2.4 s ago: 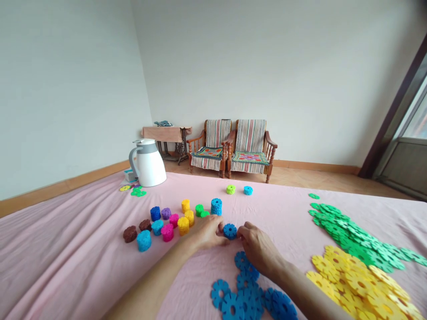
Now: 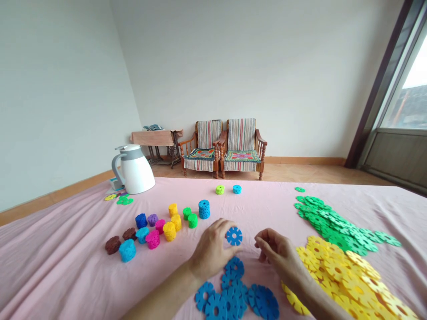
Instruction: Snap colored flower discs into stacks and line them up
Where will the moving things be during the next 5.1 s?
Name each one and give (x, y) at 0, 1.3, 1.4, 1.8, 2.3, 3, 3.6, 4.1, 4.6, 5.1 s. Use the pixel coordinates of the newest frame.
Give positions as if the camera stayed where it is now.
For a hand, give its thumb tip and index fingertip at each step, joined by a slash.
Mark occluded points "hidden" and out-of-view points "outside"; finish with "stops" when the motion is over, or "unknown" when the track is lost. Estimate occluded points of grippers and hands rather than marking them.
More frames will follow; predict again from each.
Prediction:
blue flower disc: (234, 236) (217, 228) (217, 228) (217, 227) (217, 227) hidden hidden hidden hidden hidden
blue flower disc: (231, 263) (231, 263) (231, 263) (231, 263) (226, 261) (216, 227) stops
blue flower disc: (236, 269) (236, 269) (236, 269) (236, 269) (236, 269) (236, 269) (236, 269) (232, 268) (229, 267) (227, 270)
left hand: (241, 249)/(240, 230) (223, 239)/(220, 228) (223, 238)/(221, 227) (226, 278)/(232, 254) (223, 278)/(233, 261) (216, 233)/(219, 226) (225, 273)/(249, 268) (226, 281)/(238, 266) (223, 282)/(233, 265) (224, 286)/(233, 266)
right hand: (256, 239)/(257, 245) (260, 249)/(258, 252) stops

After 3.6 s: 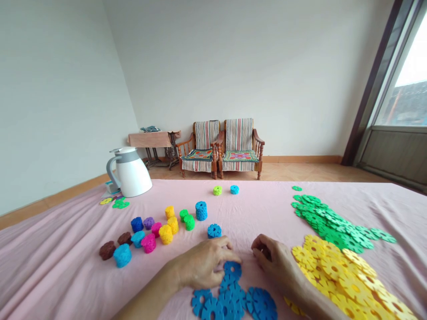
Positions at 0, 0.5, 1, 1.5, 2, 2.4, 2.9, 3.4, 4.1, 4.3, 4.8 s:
blue flower disc: (232, 269) (230, 270) (227, 270) (224, 273) (216, 250) (214, 229) stops
left hand: (222, 276)/(246, 270) (223, 284)/(236, 269) (220, 285)/(230, 268) (221, 289)/(230, 268) (211, 260)/(223, 249) (211, 236)/(218, 228) (213, 235)/(221, 226) (185, 227)/(192, 216) (191, 229)/(194, 219) (192, 230)/(194, 221) (183, 213)/(186, 204)

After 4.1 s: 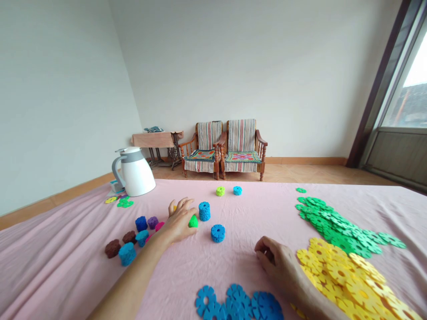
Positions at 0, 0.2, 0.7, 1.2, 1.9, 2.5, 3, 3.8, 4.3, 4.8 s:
left hand: (194, 229)/(198, 219) (195, 230)/(197, 221) (187, 213)/(190, 204) (195, 251)/(195, 234) (198, 246)/(194, 228) (197, 244)/(196, 227) (198, 244)/(197, 226) (202, 254)/(208, 249) (188, 227)/(200, 219) (190, 229)/(199, 222)
right hand: (261, 254)/(258, 258) (261, 254)/(258, 258) (261, 253)/(258, 258) (231, 241)/(220, 237) (201, 229)/(195, 226) (194, 227)/(194, 225) (197, 227)/(195, 225) (261, 258)/(254, 252) (268, 257)/(258, 251) (269, 258)/(258, 253)

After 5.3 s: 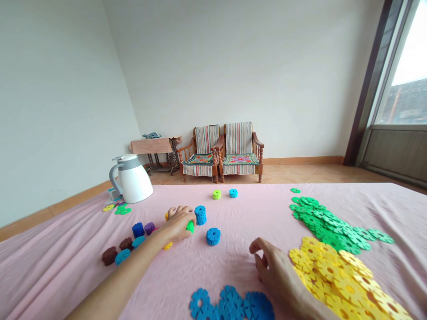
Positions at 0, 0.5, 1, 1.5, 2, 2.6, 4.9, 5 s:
blue flower disc: (213, 233) (213, 233) (213, 233) hidden hidden hidden (202, 241) (201, 246)
left hand: (187, 233)/(195, 228) (184, 221)/(191, 213) (184, 259)/(185, 246) (186, 251)/(184, 231) (186, 250)/(184, 227) (186, 250)/(183, 223) (202, 247)/(205, 241) (202, 252)/(203, 244)
right hand: (261, 259)/(251, 255) (261, 260)/(252, 256) (249, 255)/(239, 255) (205, 239)/(197, 236) (210, 238)/(203, 239) (197, 245)/(190, 229) (251, 262)/(236, 253) (251, 263)/(237, 255)

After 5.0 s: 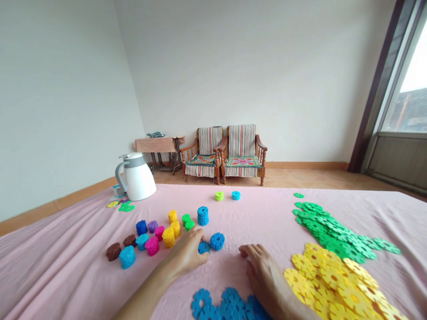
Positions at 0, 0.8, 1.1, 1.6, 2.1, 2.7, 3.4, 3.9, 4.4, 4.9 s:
short stack of blue flower discs: (217, 241) (218, 239) (218, 239) (217, 240) (207, 238) (204, 239) (205, 239) (223, 247) (226, 248) (226, 247)
blue flower disc: (204, 246) (217, 236) (218, 237) (217, 238) (207, 236) (204, 237) (205, 237) (222, 245) stops
left hand: (205, 252)/(206, 244) (218, 242)/(222, 235) (223, 249)/(227, 230) (221, 249)/(225, 235) (208, 243)/(213, 233) (192, 241)/(195, 244) (203, 247)/(199, 247) (216, 259)/(216, 255) (217, 257)/(218, 257) (209, 270)/(210, 252)
right hand: (254, 265)/(239, 256) (253, 266)/(237, 256) (252, 265)/(236, 256) (253, 266)/(237, 256) (253, 265)/(236, 257) (250, 265)/(236, 260) (222, 249)/(211, 248) (240, 258)/(229, 259) (244, 263)/(233, 266) (250, 256)/(237, 256)

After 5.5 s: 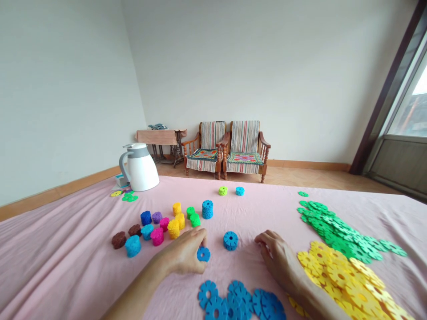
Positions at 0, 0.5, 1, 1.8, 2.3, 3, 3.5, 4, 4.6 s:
blue flower disc: (204, 254) (229, 239) (235, 236) (232, 236) (231, 237) hidden hidden hidden hidden
pair of blue flower discs: (270, 305) (270, 305) (270, 305) (270, 305) (272, 305) (234, 236) stops
left hand: (201, 264)/(205, 250) (228, 250)/(232, 236) (234, 248)/(237, 232) (229, 251)/(232, 224) (234, 252)/(232, 232) (232, 249)/(231, 234) stops
right hand: (265, 246)/(255, 246) (264, 244)/(256, 247) (263, 243)/(255, 247) (256, 254)/(245, 243) outside/(258, 283) (243, 242)/(240, 232) (236, 239)/(234, 223) (259, 269)/(256, 265) outside/(264, 302)

